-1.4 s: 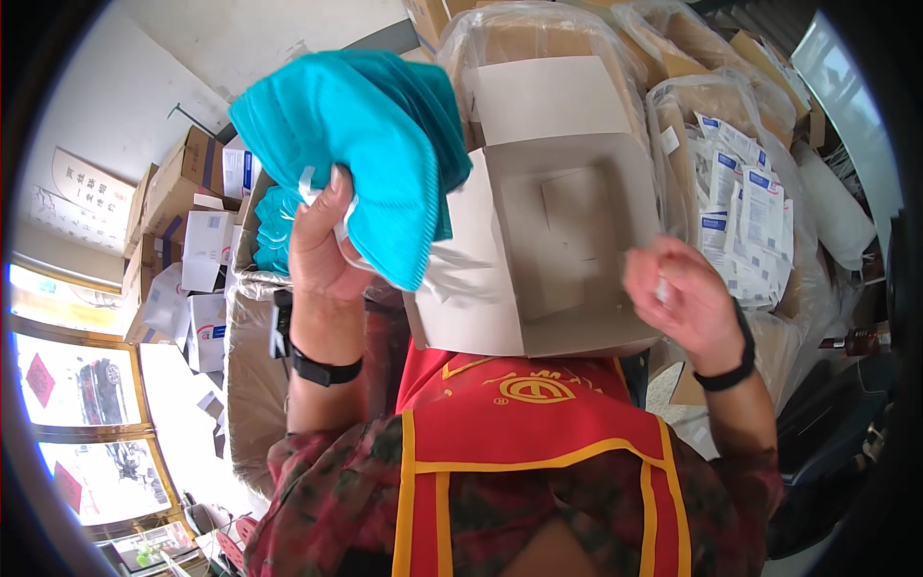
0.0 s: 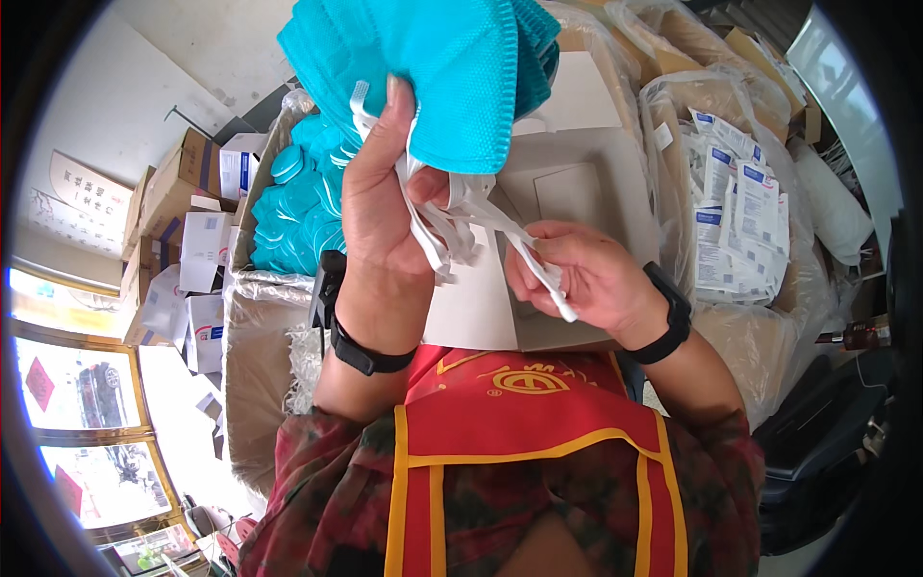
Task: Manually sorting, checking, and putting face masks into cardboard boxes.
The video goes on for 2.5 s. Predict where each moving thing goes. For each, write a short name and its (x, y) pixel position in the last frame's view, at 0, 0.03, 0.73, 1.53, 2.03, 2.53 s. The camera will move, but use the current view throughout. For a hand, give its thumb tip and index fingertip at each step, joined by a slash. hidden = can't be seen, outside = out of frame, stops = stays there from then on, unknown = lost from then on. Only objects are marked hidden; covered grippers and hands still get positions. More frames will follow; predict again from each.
stack of teal face masks with white straps: (425, 79) (425, 79) (444, 93) (485, 107) (482, 94) (336, 73)
left hand: (366, 97)/(427, 78) (368, 95)/(430, 77) (397, 94)/(438, 74) (442, 97)/(460, 83) (433, 85)/(465, 91) (301, 99)/(355, 73)
right hand: (534, 245)/(513, 264) (533, 243)/(507, 260) (531, 268)/(513, 306) (528, 274)/(501, 311) (477, 256)/(465, 254) (564, 280)/(570, 313)

